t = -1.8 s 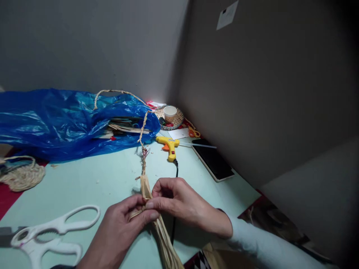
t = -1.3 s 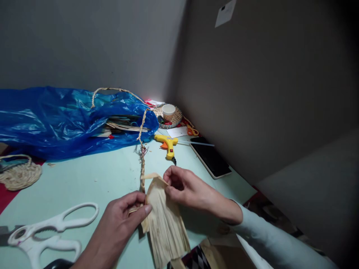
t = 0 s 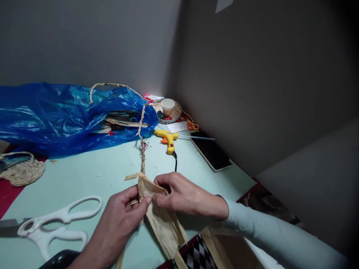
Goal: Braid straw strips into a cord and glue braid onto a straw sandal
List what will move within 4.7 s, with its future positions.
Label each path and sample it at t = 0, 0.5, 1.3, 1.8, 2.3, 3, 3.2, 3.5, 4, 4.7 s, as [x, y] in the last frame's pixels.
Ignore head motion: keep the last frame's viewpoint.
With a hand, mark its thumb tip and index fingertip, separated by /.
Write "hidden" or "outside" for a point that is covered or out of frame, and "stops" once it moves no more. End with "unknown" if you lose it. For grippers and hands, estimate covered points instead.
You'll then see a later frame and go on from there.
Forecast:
wide straw strip: [164, 223] [167, 221] [157, 228] [192, 218] [147, 190] [149, 190] [148, 192] [156, 201] [175, 219] [157, 247]
left hand: [156, 205]/[158, 191] [156, 199]/[153, 203] [158, 196]/[154, 198] [149, 191]/[154, 186] [151, 190]/[142, 175] [148, 188]/[149, 188] [150, 189]/[151, 188] [155, 192]/[150, 191] [151, 187]/[146, 193] [151, 192]/[145, 200]
right hand: [155, 201]/[163, 199] [164, 198]/[172, 202] [141, 187]/[138, 188] [163, 179]/[169, 184] [151, 194]/[155, 202] [153, 195]/[159, 203] [153, 196]/[158, 203] [153, 199]/[155, 206] [159, 189]/[154, 197] [155, 205]/[155, 212]

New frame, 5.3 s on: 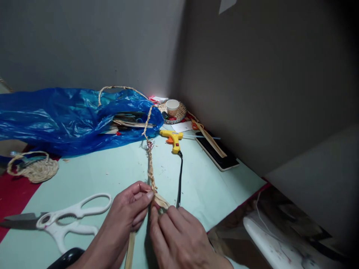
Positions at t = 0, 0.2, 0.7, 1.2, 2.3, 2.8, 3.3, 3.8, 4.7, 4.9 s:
wide straw strip: [161, 202] [157, 202] [218, 258] [207, 246] [195, 262] [197, 260] [194, 264] [212, 227] [227, 257] [222, 255]
left hand: [157, 188]/[153, 196] [158, 189]/[149, 196] [156, 192]/[151, 196] [155, 193]/[151, 195] [146, 241]/[159, 215] [160, 197]/[157, 197] [156, 192]/[153, 207] unknown
right hand: [158, 226]/[148, 216] [160, 220]/[155, 206] [158, 198]/[152, 210] [153, 197]/[153, 206] [149, 197]/[150, 209] [154, 192]/[159, 202] [160, 201]/[156, 209] [161, 211]/[151, 210] [149, 200]/[149, 205] [150, 200]/[147, 206]

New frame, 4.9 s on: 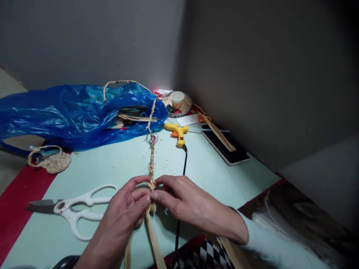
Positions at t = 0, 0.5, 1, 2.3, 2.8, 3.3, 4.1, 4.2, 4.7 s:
wide straw strip: [227, 250] hidden hidden hidden [186, 217] [176, 207] [150, 210] [146, 214] [160, 208]
left hand: [159, 191]/[152, 180] [155, 191]/[148, 184] [154, 188]/[153, 189] [158, 184]/[158, 186] [158, 177]/[153, 186] [164, 184]/[158, 186] [163, 178]/[162, 184] [160, 180]/[161, 186] [163, 177]/[159, 181]
right hand: [153, 192]/[151, 198] [156, 193]/[147, 201] [159, 194]/[157, 208] [154, 185]/[161, 190] [160, 183]/[161, 191] [162, 179]/[168, 193] [162, 182]/[166, 186] [163, 183]/[166, 187] [161, 183]/[164, 184]

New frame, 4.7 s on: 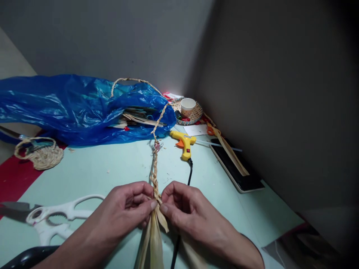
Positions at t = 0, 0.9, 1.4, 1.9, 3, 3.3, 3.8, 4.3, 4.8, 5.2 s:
wide straw strip: [153, 243] [152, 243] [159, 245] [156, 248] outside outside outside [197, 266] [166, 212] [183, 222]
left hand: [162, 200]/[156, 202] [167, 200]/[160, 204] [163, 211]/[160, 202] [160, 198]/[156, 203] [161, 201]/[155, 210] [164, 203]/[155, 207] [162, 200]/[153, 209] [161, 201]/[155, 205] [158, 199]/[149, 211] [161, 202]/[151, 207]
right hand: [158, 207]/[162, 208] [157, 220]/[163, 217] [159, 216]/[165, 214] [162, 203]/[161, 218] [161, 213]/[161, 222] [164, 208]/[162, 223] [159, 211]/[159, 224] [158, 221]/[161, 217] [167, 209]/[164, 221] [183, 224]/[179, 228]

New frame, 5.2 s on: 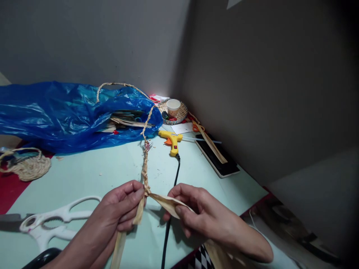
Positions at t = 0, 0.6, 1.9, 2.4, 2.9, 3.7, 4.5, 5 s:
wide straw strip: [171, 205] [178, 244] [164, 229] [149, 199] [165, 231] [161, 232] [155, 247] [154, 250]
left hand: [152, 191]/[144, 197] [145, 199]/[139, 198] [145, 194]/[145, 199] [147, 197]/[146, 198] [146, 196]/[145, 200] [150, 200]/[145, 199] [152, 199]/[150, 197] [150, 196]/[145, 205]
right hand: [171, 206]/[169, 211] [183, 190]/[179, 206] [153, 199]/[152, 202] [153, 208]/[154, 223] [158, 201]/[149, 199] [154, 225]/[159, 229] [151, 202]/[156, 205] [153, 207]/[150, 203]

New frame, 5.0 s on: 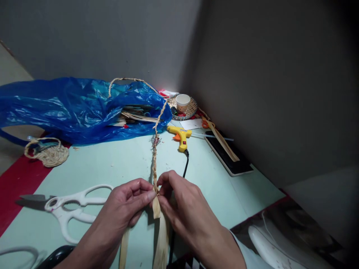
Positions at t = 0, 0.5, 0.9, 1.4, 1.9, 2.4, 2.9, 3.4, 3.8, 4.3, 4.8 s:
braided straw cord: [154, 160] [153, 161] [153, 160] [150, 157] [151, 160] [154, 163] [152, 161] [145, 161] stops
wide straw strip: [163, 239] [161, 247] [159, 249] [162, 245] [158, 242] [156, 197] [155, 201] [166, 237] [186, 254] [178, 256] [171, 262]
left hand: [160, 188]/[155, 196] [158, 188]/[152, 199] [158, 187]/[154, 197] [154, 192]/[150, 198] [153, 188]/[149, 200] [158, 192]/[154, 196] [157, 195]/[151, 197] [150, 189]/[145, 196] [146, 189]/[141, 194] [144, 193]/[136, 187] [133, 203]/[129, 221]
right hand: [162, 199]/[159, 195] [165, 192]/[166, 201] [162, 192]/[161, 189] [146, 184]/[148, 189] [161, 199]/[159, 199] [156, 223]/[147, 215] [148, 227]/[142, 226] [149, 192]/[146, 187] [140, 193]/[145, 207] [138, 192]/[143, 207] [141, 195]/[145, 209]

